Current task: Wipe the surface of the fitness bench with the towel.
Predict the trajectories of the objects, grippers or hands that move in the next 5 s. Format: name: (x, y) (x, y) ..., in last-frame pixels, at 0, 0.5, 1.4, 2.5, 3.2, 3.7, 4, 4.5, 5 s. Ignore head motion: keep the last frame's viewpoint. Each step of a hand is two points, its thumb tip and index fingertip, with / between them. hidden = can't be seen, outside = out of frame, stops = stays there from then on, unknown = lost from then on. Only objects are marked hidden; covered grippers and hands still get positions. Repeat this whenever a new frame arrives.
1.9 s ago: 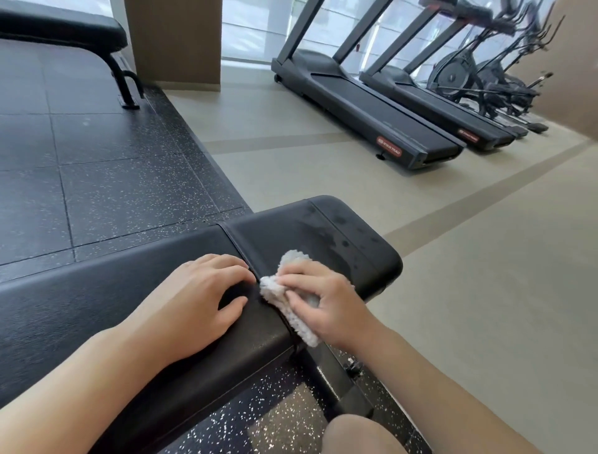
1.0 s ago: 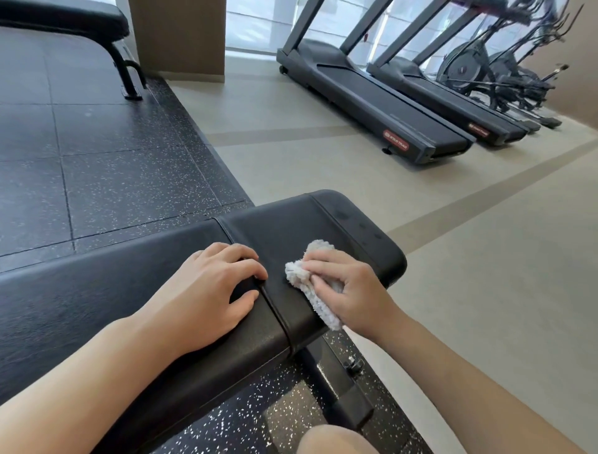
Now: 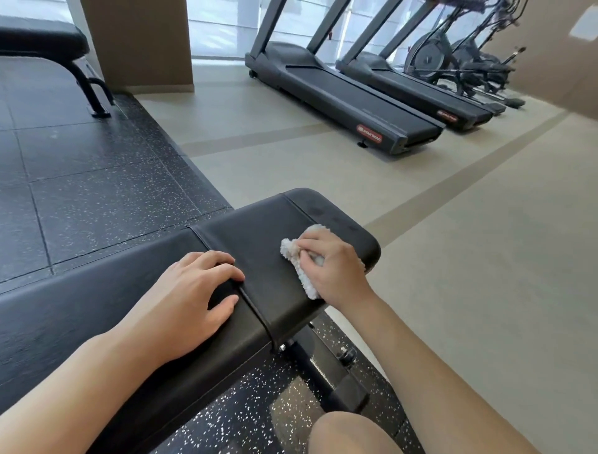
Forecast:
small white towel: (303, 257) (313, 253) (254, 293) (329, 233) (330, 243) (297, 201) (311, 229) (329, 208) (344, 239)
left hand: (235, 298)/(244, 284) (232, 293)/(244, 283) (205, 280)/(221, 274) (290, 288)/(298, 276) (273, 296)/(284, 286) stops
right hand: (305, 252)/(295, 249) (317, 248)/(309, 244) (245, 293)/(235, 290) (330, 224)/(324, 224) (331, 239)/(322, 235) (300, 195)/(296, 195) (315, 220)/(307, 218) (329, 201)/(325, 198) (349, 236)/(340, 221)

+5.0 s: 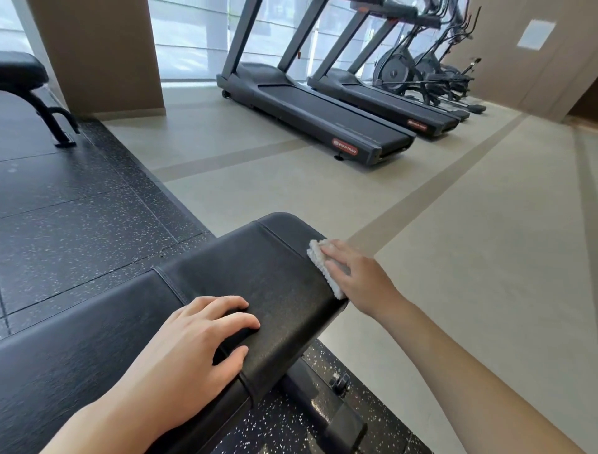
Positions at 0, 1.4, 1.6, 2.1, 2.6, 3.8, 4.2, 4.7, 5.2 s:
small white towel: (324, 265) (272, 218) (196, 243) (194, 245) (231, 247) (235, 274) (257, 256) (190, 307) (215, 329)
left hand: (246, 350)/(260, 327) (241, 340)/(254, 323) (207, 328)/(224, 307) (188, 328)/(204, 310) (151, 328)/(169, 320) (172, 323)/(188, 311) (166, 325)/(183, 313) (131, 324)/(148, 310) (167, 332)/(188, 314)
right hand: (328, 261)/(318, 246) (229, 229)/(223, 236) (195, 253)/(188, 254) (195, 248)/(192, 249) (230, 246)/(224, 242) (252, 292)/(233, 279) (274, 272)/(257, 265) (222, 318)/(190, 305) (239, 361)/(203, 343)

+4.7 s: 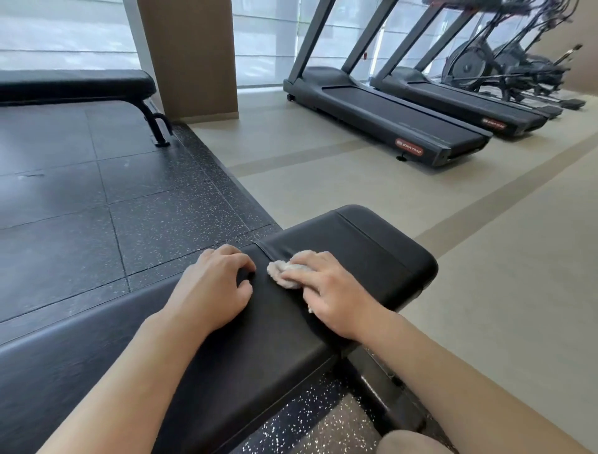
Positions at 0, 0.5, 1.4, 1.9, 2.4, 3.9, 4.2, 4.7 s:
small white towel: (287, 274) (310, 293) (364, 242) (192, 276) (226, 256) (284, 322) (313, 285) (294, 292)
left hand: (245, 281)/(255, 273) (274, 290)/(286, 280) (301, 321)/(309, 300) (164, 345)/(171, 320) (115, 365)/(123, 340) (201, 321)/(212, 306) (239, 324)/(250, 306) (237, 329)/(248, 313)
right hand: (313, 287)/(287, 274) (329, 322)/(301, 303) (376, 256)/(360, 253) (202, 309)/(188, 281) (245, 278)/(226, 264) (314, 353)/(274, 328) (333, 312)/(304, 291) (315, 321)/(281, 302)

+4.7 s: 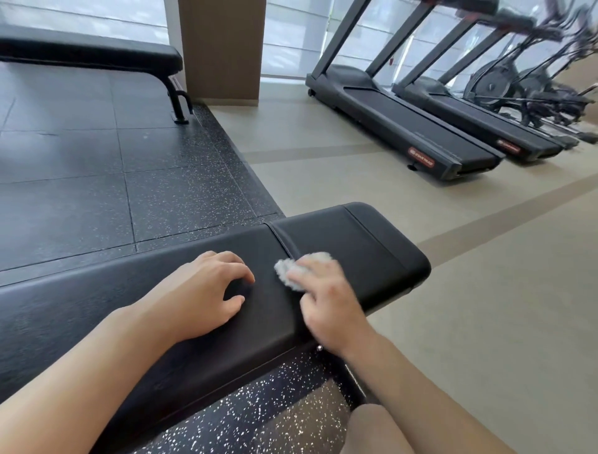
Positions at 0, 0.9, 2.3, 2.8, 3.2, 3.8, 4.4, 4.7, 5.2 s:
small white towel: (298, 270) (335, 247) (233, 247) (104, 288) outside outside outside outside (13, 375)
left hand: (244, 293)/(256, 282) (267, 290)/(279, 282) (141, 350)/(150, 301) outside outside outside outside outside outside
right hand: (314, 297)/(286, 276) (350, 265)/(326, 247) (241, 266)/(217, 249) (102, 333)/(98, 292) outside outside outside outside (46, 422)/(21, 356)

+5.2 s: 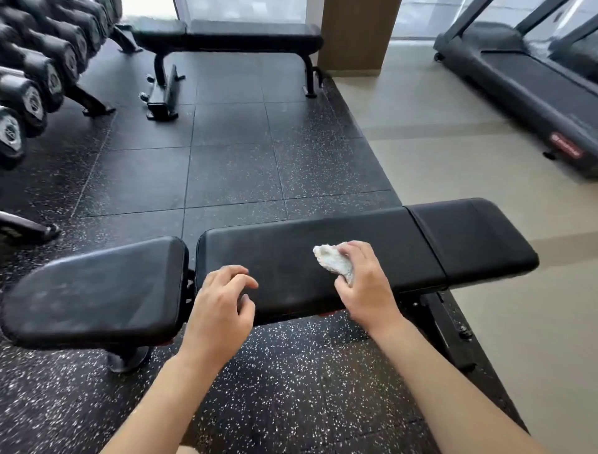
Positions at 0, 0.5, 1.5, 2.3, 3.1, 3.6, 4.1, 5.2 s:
small white towel: (335, 261) (402, 117) hidden hidden hidden hidden hidden hidden
left hand: (241, 303)/(254, 292) (214, 190)/(249, 161) unknown
right hand: (345, 280)/(338, 255) (420, 180)/(407, 117) unknown

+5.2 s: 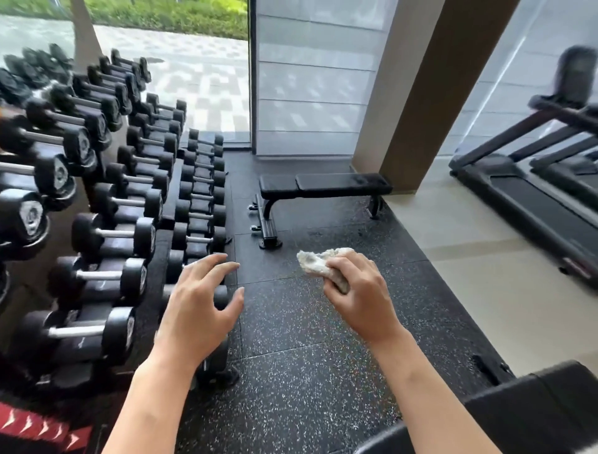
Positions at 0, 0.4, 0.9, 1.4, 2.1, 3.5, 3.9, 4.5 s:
small white towel: (323, 264) (337, 216) (346, 161) (329, 125) (307, 107) (286, 74) (290, 78) (289, 93)
left hand: (240, 294)/(236, 267) (274, 229)/(272, 211) (295, 169)/(293, 159) (283, 135)/(283, 126) (266, 120)/(265, 111) (257, 82)/(257, 76) (264, 84)/(264, 80) (270, 89)/(269, 90)
right hand: (327, 282)/(328, 264) (339, 228)/(340, 216) (349, 170)/(351, 161) (330, 133)/(332, 125) (308, 115)/(309, 106) (287, 79)/(287, 73) (292, 82)/(291, 77) (290, 96)/(289, 92)

